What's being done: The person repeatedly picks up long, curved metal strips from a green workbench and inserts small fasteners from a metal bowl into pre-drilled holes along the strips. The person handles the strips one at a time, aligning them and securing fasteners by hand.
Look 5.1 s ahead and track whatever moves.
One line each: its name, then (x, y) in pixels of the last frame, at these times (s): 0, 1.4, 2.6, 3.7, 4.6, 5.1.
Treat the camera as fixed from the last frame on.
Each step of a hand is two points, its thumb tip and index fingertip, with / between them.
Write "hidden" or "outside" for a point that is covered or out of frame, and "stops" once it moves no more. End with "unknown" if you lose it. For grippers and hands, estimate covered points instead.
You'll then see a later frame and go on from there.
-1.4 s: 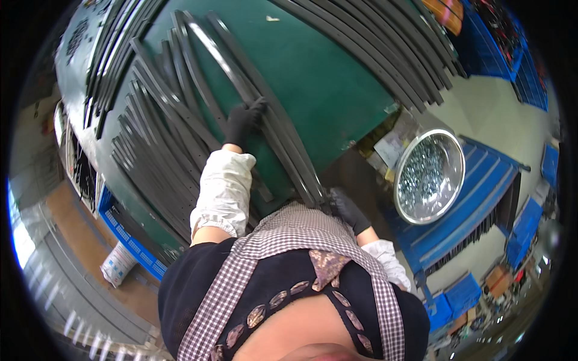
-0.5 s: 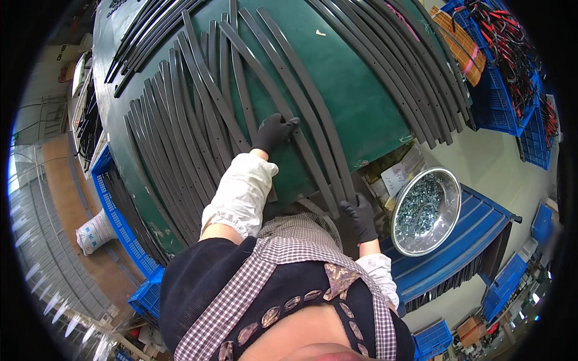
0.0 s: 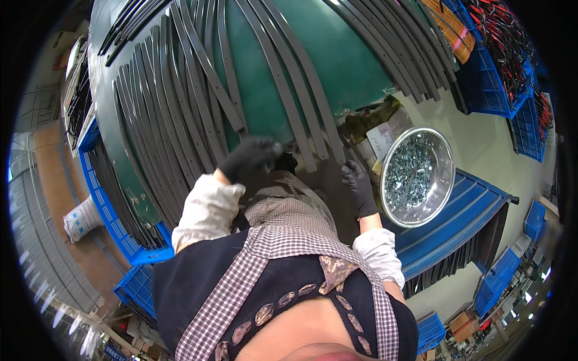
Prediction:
curved dark metal strip: (129, 158) (129, 158) (129, 158) (147, 136) (181, 113) (182, 112)
curved dark metal strip: hidden hidden (150, 168) (150, 168) (181, 131) (194, 126)
pile of curved dark metal strips: (167, 122) (167, 122) (167, 122) (198, 111) (229, 102) (226, 104)
left hand: (281, 149)/(277, 155) (252, 236)/(253, 237) (208, 225)/(209, 225) (154, 162)/(142, 150) (196, 134)/(186, 119) (185, 140)/(176, 127)
right hand: (343, 168)/(346, 162) (347, 232)/(350, 229) (372, 181)/(371, 174) (302, 214)/(312, 205) (314, 226)/(308, 217) (293, 234)/(290, 228)

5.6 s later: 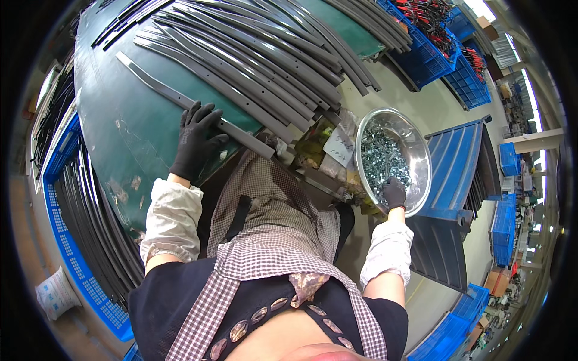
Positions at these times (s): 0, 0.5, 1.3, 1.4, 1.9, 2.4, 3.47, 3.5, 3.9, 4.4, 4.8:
curved dark metal strip: (190, 105) (194, 106) (198, 112) (199, 112) (201, 116) (200, 115) (198, 117) stops
slim metal insertion tool: hidden hidden hidden hidden (392, 169) hidden hidden hidden (292, 202) (294, 199) (291, 175)
small silver fastener: hidden hidden hidden hidden hidden hidden (312, 198) (303, 201) (279, 206) (284, 194) (282, 172)
left hand: (223, 137)/(218, 111) (235, 140)/(229, 115) (228, 136)/(227, 115) (231, 136)/(231, 115) (234, 138)/(236, 120) (245, 139)/(247, 129) (267, 189)/(280, 172) (273, 199)/(287, 181) (265, 222)/(272, 217) (266, 202)/(279, 185) (248, 163)/(260, 150)
right hand: (383, 184)/(387, 183) (378, 187)/(390, 181) (376, 191)/(380, 191) (374, 187)/(380, 186) (381, 181)/(384, 177) (374, 190)/(379, 187) (317, 210)/(319, 206) (308, 214)/(311, 208) (281, 226)/(287, 200) (285, 209)/(292, 191) (277, 181)/(282, 171)

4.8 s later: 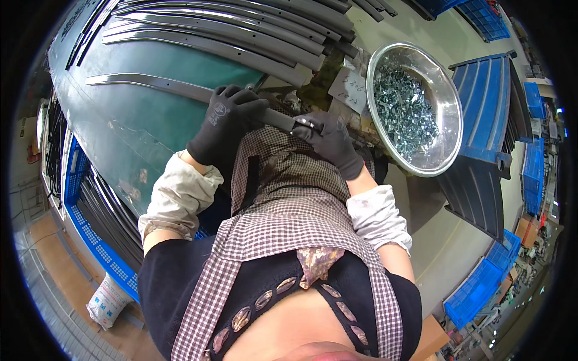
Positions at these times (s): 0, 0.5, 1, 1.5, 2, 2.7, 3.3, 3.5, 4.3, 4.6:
curved dark metal strip: (191, 90) (190, 89) (190, 90) (190, 91) (173, 116) stops
curved dark metal strip: (206, 44) (206, 44) (206, 44) (206, 44) (206, 44) (195, 88) stops
slim metal insertion tool: (309, 124) (303, 119) (304, 132) (302, 134) (365, 121) (431, 112) (328, 138) (309, 153) (311, 120) (311, 135)
small silver fastener: hidden hidden hidden hidden hidden (412, 115) (305, 161) (299, 158) (303, 116) hidden
left hand: (256, 120)/(266, 103) (253, 118)/(262, 101) (253, 121)/(264, 101) (256, 123)/(266, 102) (243, 95)/(247, 77) (255, 121)/(260, 97) (288, 172)/(298, 158) (283, 175)/(296, 167) (262, 122)/(270, 103) (260, 122)/(271, 103)
right hand: (293, 134)/(298, 121) (289, 127)/(288, 117) (311, 139)/(316, 138) (304, 138)/(312, 136) (394, 126)/(404, 118) (421, 116)/(415, 117) (311, 161)/(305, 155) (305, 184)/(302, 150) (306, 126)/(310, 119) (317, 144)/(323, 144)

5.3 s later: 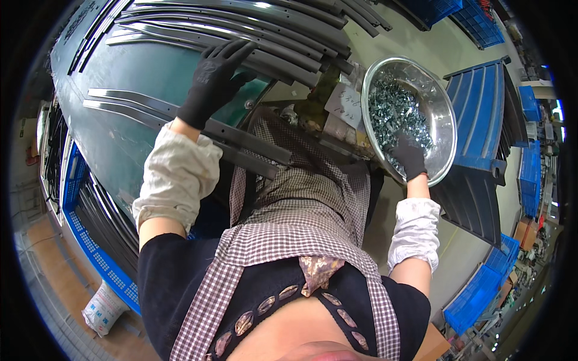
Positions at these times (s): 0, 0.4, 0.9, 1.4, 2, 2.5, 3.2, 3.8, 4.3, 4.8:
curved dark metal strip: (217, 49) (208, 72) (202, 90) (205, 93) (202, 92) (203, 95) (202, 96) (187, 107) (182, 105) (182, 105)
curved dark metal strip: hidden hidden (207, 48) (207, 48) (207, 48) (207, 48) (207, 48) (207, 48) (202, 66) (203, 83)
slim metal insertion tool: hidden hidden (401, 132) (314, 150) (308, 140) (311, 144) (310, 147) hidden hidden (414, 130)
small silver fastener: hidden hidden (378, 139) (304, 156) (298, 138) hidden hidden hidden hidden hidden
left hand: (248, 69)/(256, 45) (247, 93)/(251, 72) (263, 132)/(267, 109) (285, 174)/(303, 162) (260, 132)/(272, 113) (260, 127)/(275, 111) (262, 132)/(274, 116) (251, 134)/(256, 119) (252, 94)/(258, 84) (258, 108)/(263, 94)
right hand: (389, 145)/(397, 134) (390, 141)/(393, 133) (380, 147)/(379, 144) (298, 176)/(301, 156) (299, 146)/(300, 135) (318, 153)/(323, 152) (315, 155)/(324, 156) (366, 138)/(372, 136) (394, 140)/(396, 133) (406, 138)/(410, 141)

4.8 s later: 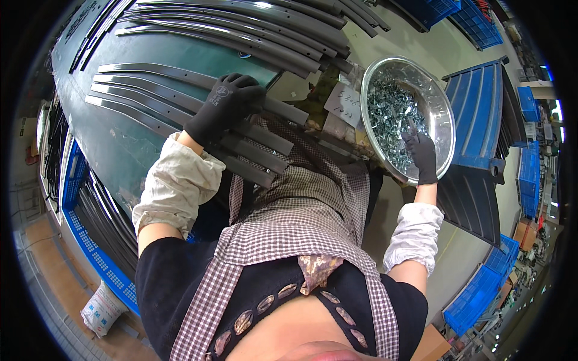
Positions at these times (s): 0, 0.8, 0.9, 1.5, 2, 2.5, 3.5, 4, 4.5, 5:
curved dark metal strip: (204, 81) (203, 84) (203, 84) (188, 76) (206, 87) (207, 89) (189, 100) stops
curved dark metal strip: hidden hidden hidden hidden (221, 40) (221, 40) (210, 39) (210, 54) (215, 73) (221, 78)
slim metal insertion tool: (413, 129) (329, 148) (325, 146) (323, 141) (314, 132) (315, 136) (385, 129) (410, 127) (363, 144) (316, 149)
small silver fastener: hidden (311, 160) (302, 152) (303, 140) (305, 131) hidden hidden hidden hidden hidden
small silver fastener: hidden hidden hidden hidden hidden hidden hidden hidden (347, 148) (306, 160)
left hand: (258, 106)/(263, 93) (299, 176)/(308, 158) (291, 176)/(301, 161) (279, 135)/(296, 105) (258, 120)/(268, 102) (254, 117)/(268, 100) (251, 53)/(258, 32) (247, 69)/(251, 54) (264, 107)/(272, 89) (284, 156)/(303, 147)
right hand: (405, 137)/(409, 140) (316, 163)/(311, 162) (306, 168)/(309, 154) (318, 155)/(321, 136) (308, 137)/(310, 125) (321, 147)/(324, 145) (388, 144)/(391, 134) (406, 127)/(409, 126) (356, 143)/(351, 144) (307, 166)/(301, 162)

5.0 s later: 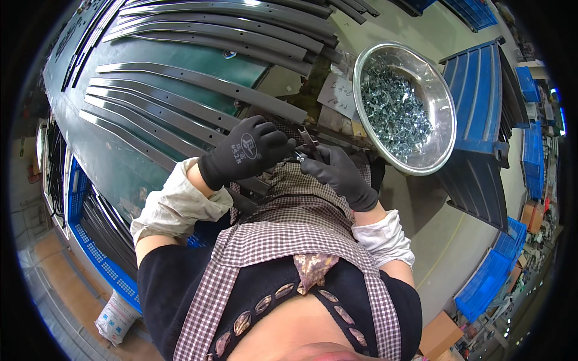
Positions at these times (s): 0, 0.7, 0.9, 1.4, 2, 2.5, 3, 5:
curved dark metal strip: (206, 81) (205, 84) (205, 84) (208, 85) (162, 107) (160, 122) stops
curved dark metal strip: (219, 42) (219, 42) (219, 42) (219, 42) (219, 42) (212, 42) (200, 76) (204, 83)
slim metal insertion tool: (310, 144) (305, 125) (315, 117) (310, 136) hidden hidden (422, 111) (310, 129)
small silver fastener: (301, 157) (295, 121) hidden hidden hidden hidden hidden hidden
left hand: (278, 154)/(296, 144) (262, 118)/(272, 98) (261, 118)/(272, 100) (263, 118)/(272, 103) (204, 104)/(195, 109) (239, 49)/(245, 30) (241, 98)/(249, 84) (259, 113)/(268, 97)
right hand: (301, 163)/(296, 159) (308, 137)/(311, 117) (304, 129)/(305, 121) (315, 142)/(319, 141) (386, 128)/(393, 118) (397, 119)/(398, 115) (419, 113)/(411, 114) (309, 135)/(316, 133)

